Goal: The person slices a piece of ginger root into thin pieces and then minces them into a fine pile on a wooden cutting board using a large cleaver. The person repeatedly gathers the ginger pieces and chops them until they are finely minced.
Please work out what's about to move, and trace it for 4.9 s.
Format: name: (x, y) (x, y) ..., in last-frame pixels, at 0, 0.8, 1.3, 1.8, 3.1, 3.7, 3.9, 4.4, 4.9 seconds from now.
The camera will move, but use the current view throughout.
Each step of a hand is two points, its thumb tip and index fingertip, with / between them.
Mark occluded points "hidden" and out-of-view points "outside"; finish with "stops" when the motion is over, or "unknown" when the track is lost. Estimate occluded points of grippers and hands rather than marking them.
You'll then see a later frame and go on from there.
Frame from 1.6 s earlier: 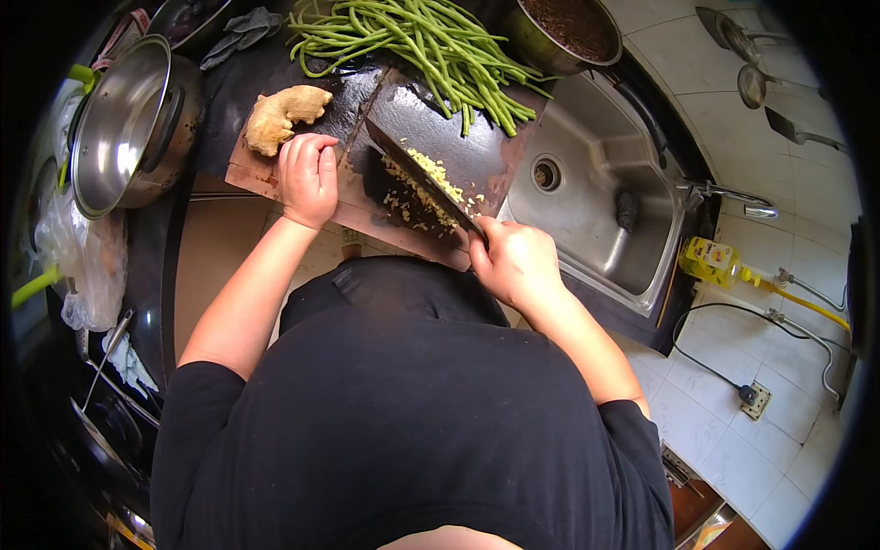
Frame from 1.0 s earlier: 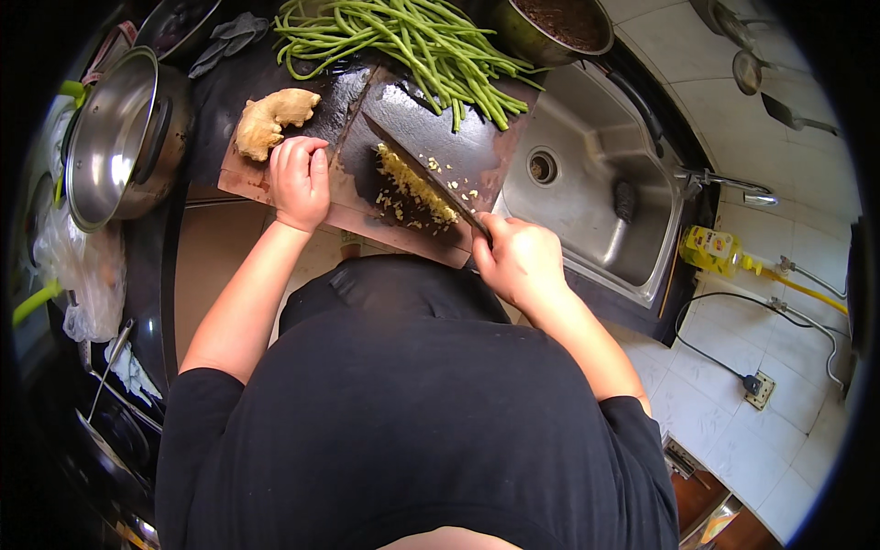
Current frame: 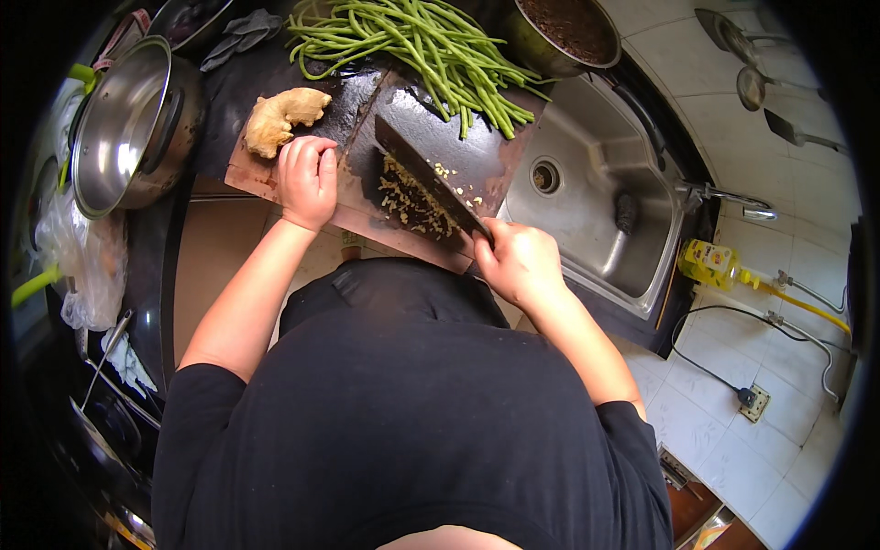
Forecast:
large cleaver: (432, 177) (424, 183) (419, 186) (436, 173) (438, 179) (417, 188) (429, 181) (435, 175) (423, 185)

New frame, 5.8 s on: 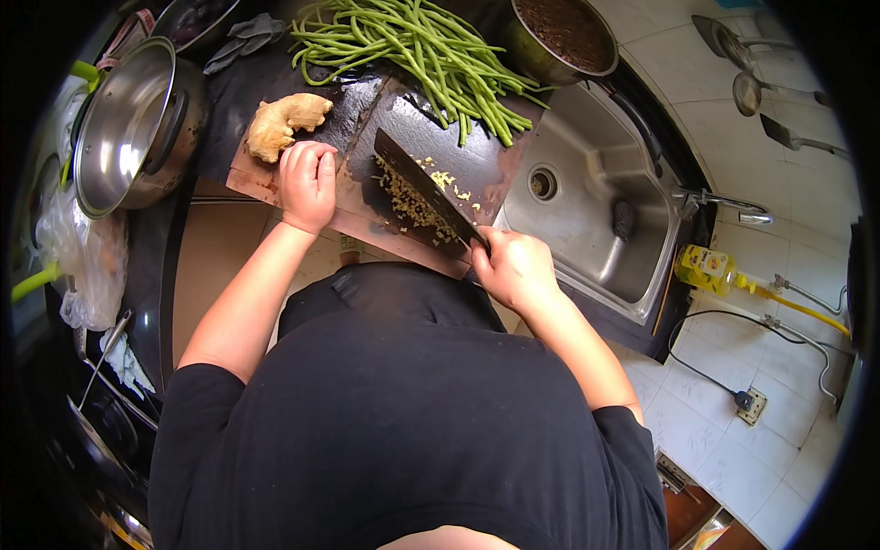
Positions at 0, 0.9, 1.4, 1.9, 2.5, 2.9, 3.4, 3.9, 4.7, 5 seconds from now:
large cleaver: (429, 190) (446, 177) (426, 186) (414, 192) (436, 181) (435, 180) (487, 174) (487, 203) (498, 210) (484, 201)
pile of minced ginger: (417, 201) (417, 201) (417, 201) (417, 201) (417, 201) (417, 201) (422, 183) (418, 180) (423, 206) (423, 206)
right hand: (476, 247)/(481, 237) (489, 238)/(494, 231) (474, 246)/(478, 234) (467, 250)/(471, 239) (479, 242)/(485, 234) (481, 246)/(484, 232) (515, 217)/(505, 222) (517, 242)/(507, 246) (537, 253)/(522, 253) (527, 241)/(509, 242)

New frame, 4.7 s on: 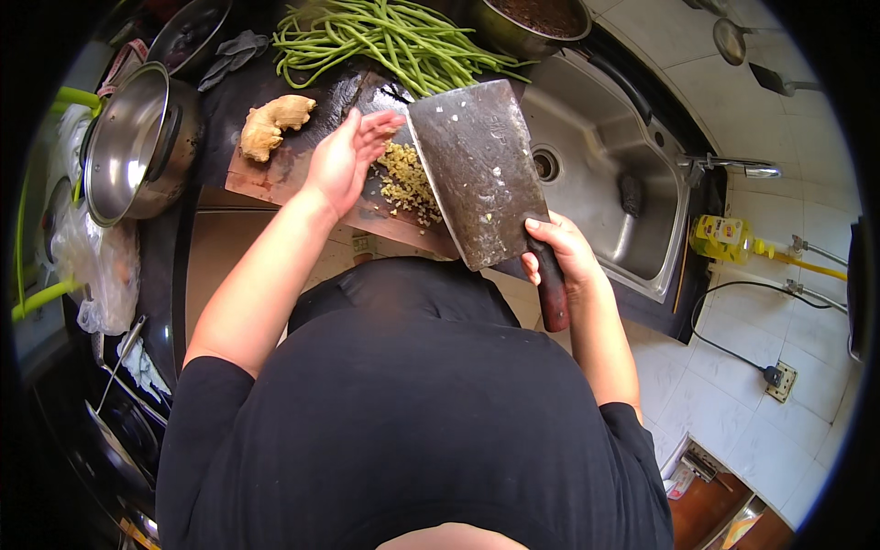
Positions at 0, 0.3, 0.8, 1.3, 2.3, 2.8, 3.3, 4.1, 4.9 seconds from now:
large cleaver: (483, 183) (466, 175) (472, 150) (513, 151) (428, 180) (418, 176) (428, 186) (453, 179) (431, 195)
left hand: (352, 108)/(394, 113) (354, 96)/(417, 107) (389, 144)/(443, 166) (411, 201)/(417, 171) (299, 142)/(327, 132) (268, 151)/(299, 137) (265, 170)/(301, 159) (334, 152)/(408, 160) (317, 154)/(317, 131)
right hand: (528, 221)/(514, 225) (514, 209)/(499, 214) (506, 178)/(495, 192) (531, 190)/(526, 203) (497, 225)/(490, 201) (492, 192)/(475, 172) (508, 191)/(489, 173) (508, 214)/(507, 224) (495, 237)/(492, 221)

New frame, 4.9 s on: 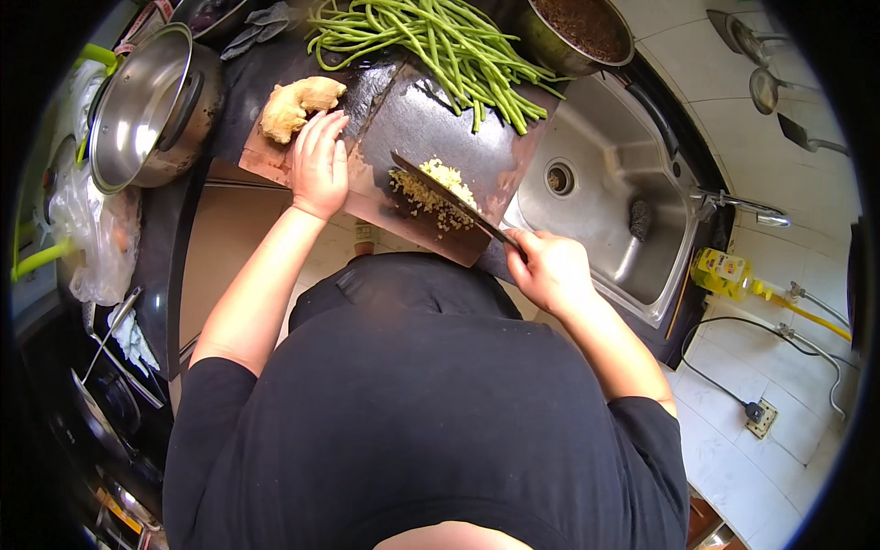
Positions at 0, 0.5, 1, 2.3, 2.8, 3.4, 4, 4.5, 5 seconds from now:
large cleaver: (452, 199) (457, 190) (462, 183) (464, 178) (459, 184) (480, 174) (455, 189) stops

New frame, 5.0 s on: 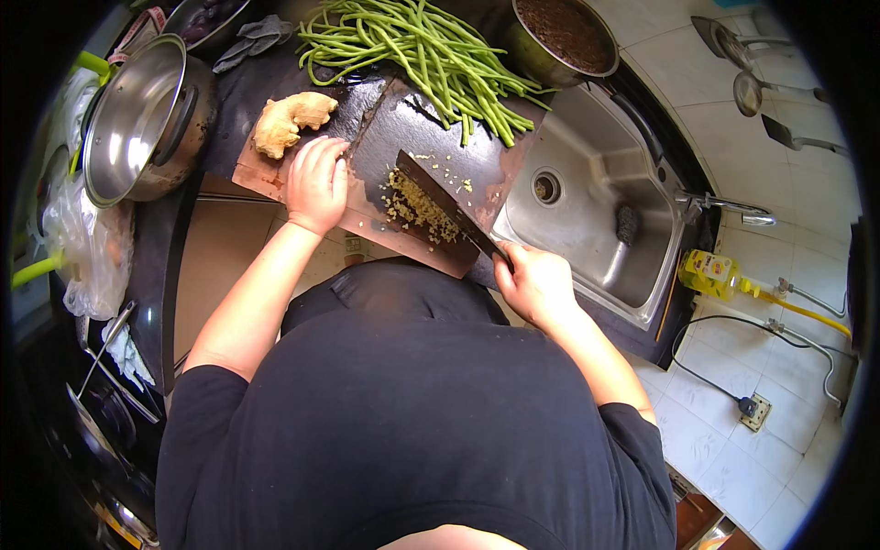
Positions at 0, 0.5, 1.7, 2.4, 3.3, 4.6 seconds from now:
large cleaver: (447, 203) (437, 210) (446, 199) (440, 198) (435, 198) (427, 194)
right hand: (499, 261)/(502, 246) (490, 265)/(494, 253) (500, 256)/(504, 245) (495, 254)/(497, 243) (487, 255)/(489, 240) (479, 250)/(487, 244)

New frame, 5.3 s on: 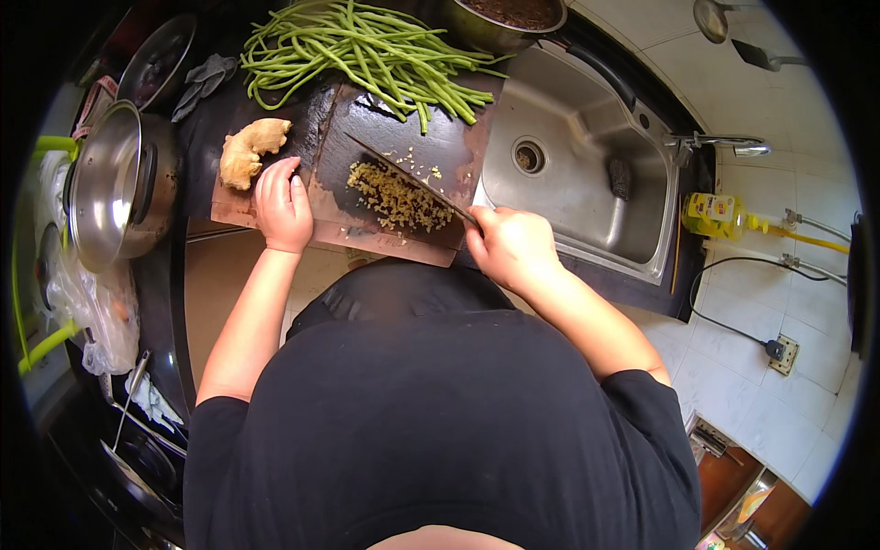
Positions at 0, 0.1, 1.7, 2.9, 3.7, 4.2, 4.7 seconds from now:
large cleaver: (411, 179) (409, 183) (400, 191) (402, 181) (403, 180) (400, 187) (389, 195)
right hand: (469, 230)/(476, 222) (468, 230)/(476, 222) (463, 236)/(471, 228) (466, 228)/(468, 214) (465, 226)/(466, 211) (463, 231)/(464, 217) (455, 238)/(459, 227)

